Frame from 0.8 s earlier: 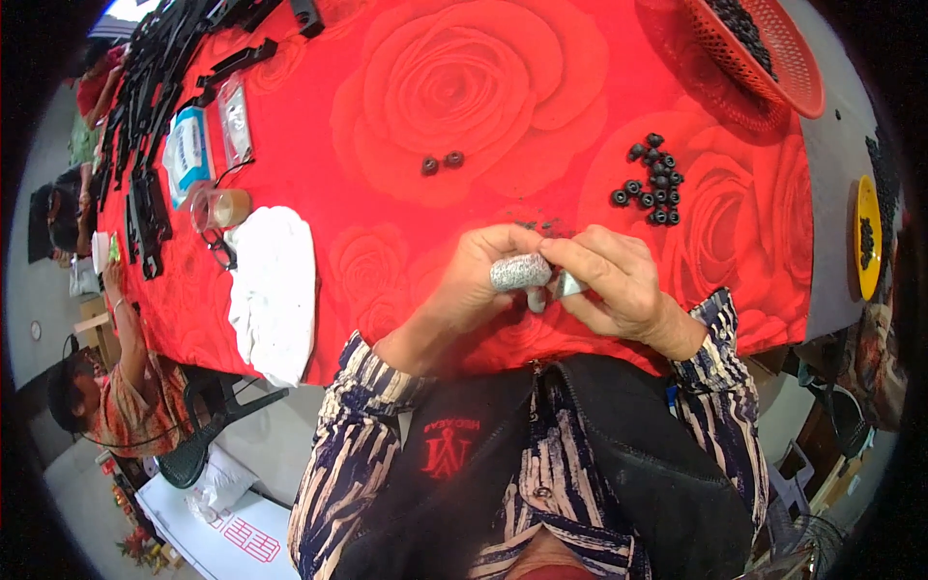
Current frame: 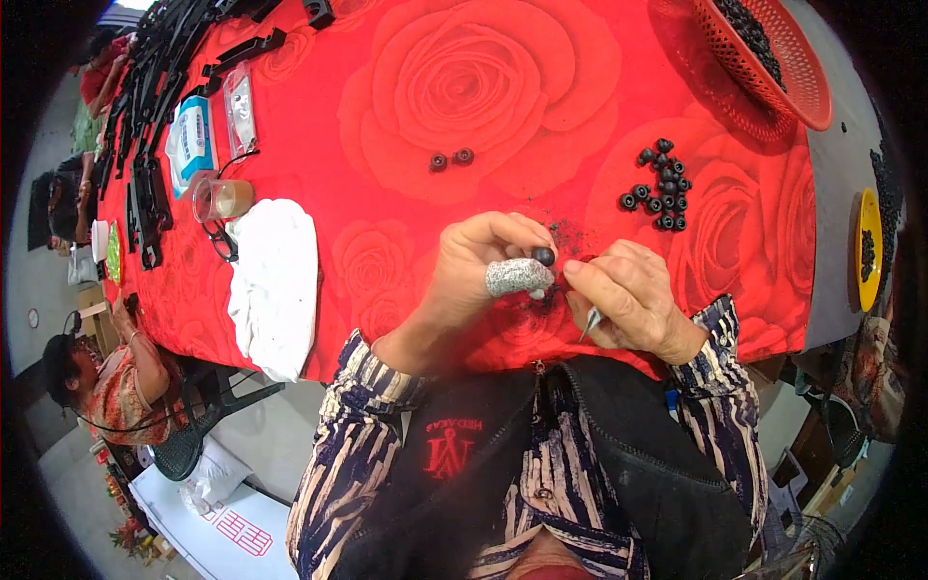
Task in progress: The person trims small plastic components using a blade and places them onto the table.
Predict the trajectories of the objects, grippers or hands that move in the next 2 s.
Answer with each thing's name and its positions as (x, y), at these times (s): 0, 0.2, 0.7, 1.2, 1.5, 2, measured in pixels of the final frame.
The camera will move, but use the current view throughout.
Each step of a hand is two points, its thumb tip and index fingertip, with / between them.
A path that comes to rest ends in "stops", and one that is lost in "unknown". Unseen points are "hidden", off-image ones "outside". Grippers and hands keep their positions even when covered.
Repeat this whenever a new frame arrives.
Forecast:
small silver metal blade: (592, 319) (594, 315) (581, 256) (579, 256) (578, 251) (578, 243)
left hand: (538, 273)/(535, 247) (544, 282)/(540, 253) (555, 287)/(557, 255) (555, 283)/(557, 249) (555, 279)/(557, 246) (552, 270)/(554, 240)
right hand: (567, 293)/(572, 266) (570, 295)/(569, 262) (586, 267)/(577, 234) (581, 264)/(574, 236) (580, 262)/(574, 231) (580, 254)/(575, 224)

